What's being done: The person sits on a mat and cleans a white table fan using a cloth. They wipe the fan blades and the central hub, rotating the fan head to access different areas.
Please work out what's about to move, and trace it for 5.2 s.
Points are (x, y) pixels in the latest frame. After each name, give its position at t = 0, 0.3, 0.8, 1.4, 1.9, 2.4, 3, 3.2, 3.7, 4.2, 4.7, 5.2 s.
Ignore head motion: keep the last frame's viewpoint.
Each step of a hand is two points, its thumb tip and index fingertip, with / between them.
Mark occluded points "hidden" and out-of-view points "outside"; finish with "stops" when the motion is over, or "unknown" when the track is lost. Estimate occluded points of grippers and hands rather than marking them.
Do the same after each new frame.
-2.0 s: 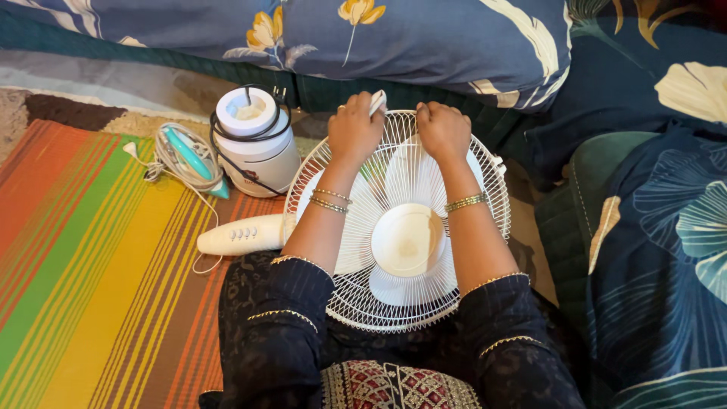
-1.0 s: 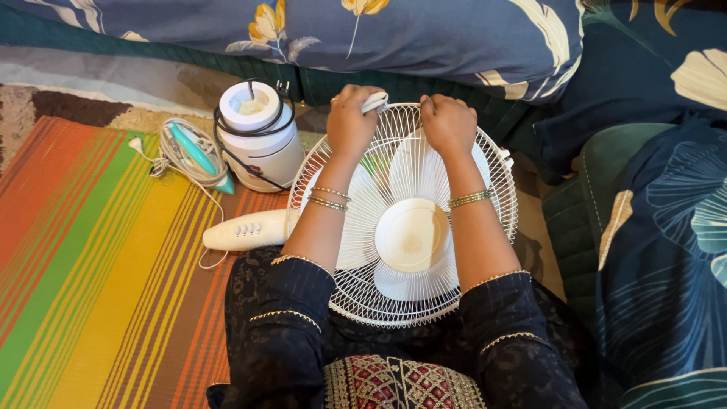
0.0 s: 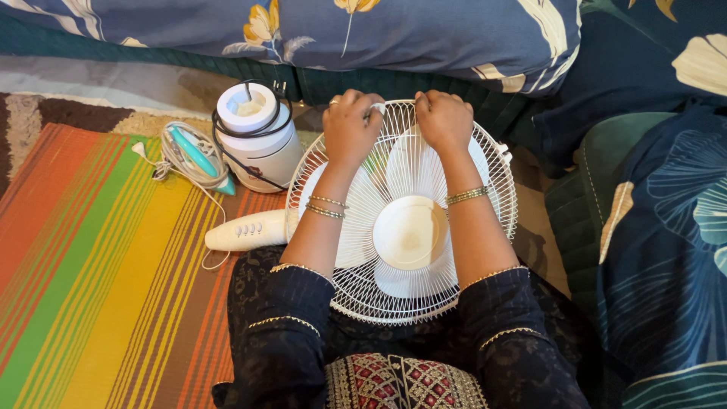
white table fan: (402, 214) (403, 212) (402, 211) (402, 210) (405, 214) (406, 216) (411, 212) (413, 210) (401, 204) (401, 202) (398, 194) (394, 196)
small white cloth: (376, 109) (386, 121) (386, 130) (394, 167) (406, 214) (408, 277) (407, 307) (407, 308) (414, 297) (512, 241) (515, 199) (518, 202)
left hand: (376, 111)/(381, 104) (383, 125)/(387, 113) (392, 148)/(396, 130) (401, 179)/(405, 164) (416, 229)/(417, 214) (411, 295)/(417, 280) (397, 317)/(405, 299) (400, 315)/(402, 295) (364, 277)/(326, 258) (279, 227)/(302, 211) (282, 224)/(305, 212) (284, 232)/(296, 217)
right hand: (420, 93)/(425, 106) (421, 93)/(426, 106) (421, 92)/(427, 106) (421, 92)/(427, 106) (427, 107)/(428, 103) (427, 269)/(434, 242) (398, 312)/(403, 289) (398, 310)/(401, 291) (421, 295)/(419, 289) (522, 247)/(527, 241) (512, 201)/(523, 199) (518, 206)/(513, 198)

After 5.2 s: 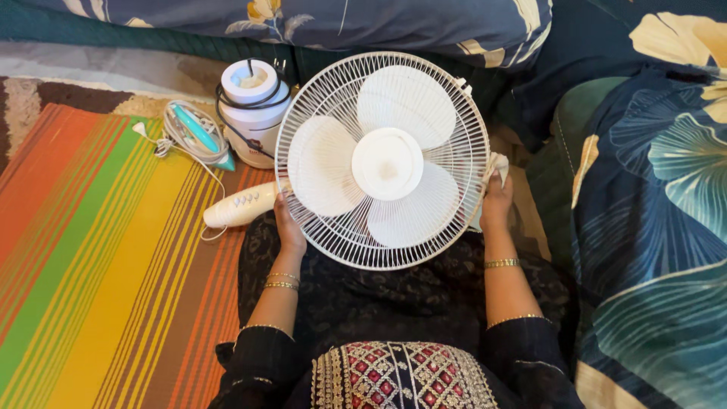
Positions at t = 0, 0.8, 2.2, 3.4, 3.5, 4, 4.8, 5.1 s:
white table fan: (382, 161) (400, 170) (400, 181) (388, 168) stops
small white cloth: (496, 168) (474, 214) (430, 231) (390, 80) (388, 84) (388, 81) (399, 109) (398, 119)
left hand: (278, 193)/(289, 183) (338, 183)/(306, 179) (333, 172)/(303, 146) (318, 173)/(315, 146) stops
right hand: (496, 170)/(492, 165) (471, 213)/(482, 196) (432, 232)/(426, 224) (383, 84)/(386, 76) (383, 85)/(385, 81) (383, 82)/(391, 78) (392, 104)/(398, 102) (392, 117)/(399, 115)

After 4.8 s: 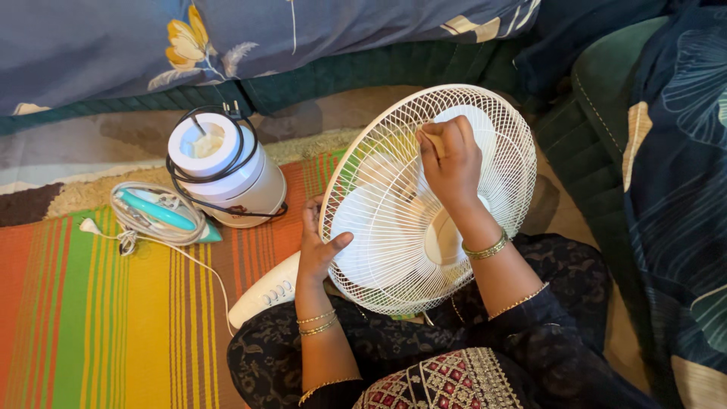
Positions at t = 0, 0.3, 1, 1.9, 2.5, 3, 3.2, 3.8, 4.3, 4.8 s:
small white cloth: (431, 139) (429, 149) (441, 186) (388, 107) (403, 124) (416, 144) (418, 145) (423, 147) (425, 162) (453, 216)
left hand: (350, 236)/(326, 196) (347, 236)/(324, 198) (343, 234)/(321, 197) (347, 234)/(326, 199) (347, 235)/(326, 196) (346, 234)/(316, 189) (347, 233)/(308, 186) (344, 232)/(314, 186) (337, 230)/(313, 187) (316, 217)/(311, 193)
right hand: (419, 134)/(428, 131) (420, 147)/(430, 144) (434, 192)/(444, 189) (376, 106)/(388, 100) (391, 122)/(404, 119) (405, 143)/(421, 144) (406, 143)/(424, 147) (411, 144)/(420, 143) (411, 158)/(426, 157) (443, 215)/(455, 214)

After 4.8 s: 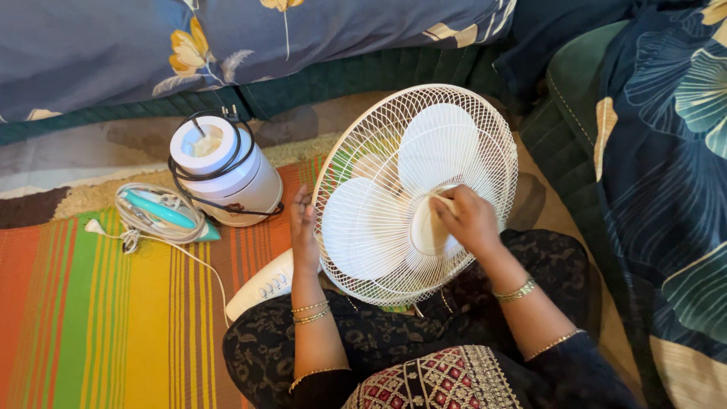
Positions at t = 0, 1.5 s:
white table fan: (415, 195) (407, 163)
small white cloth: (443, 203) (509, 133)
left hand: (309, 208)/(305, 187) (305, 243)/(320, 230)
right hand: (434, 202)/(445, 201) (515, 116)/(490, 111)

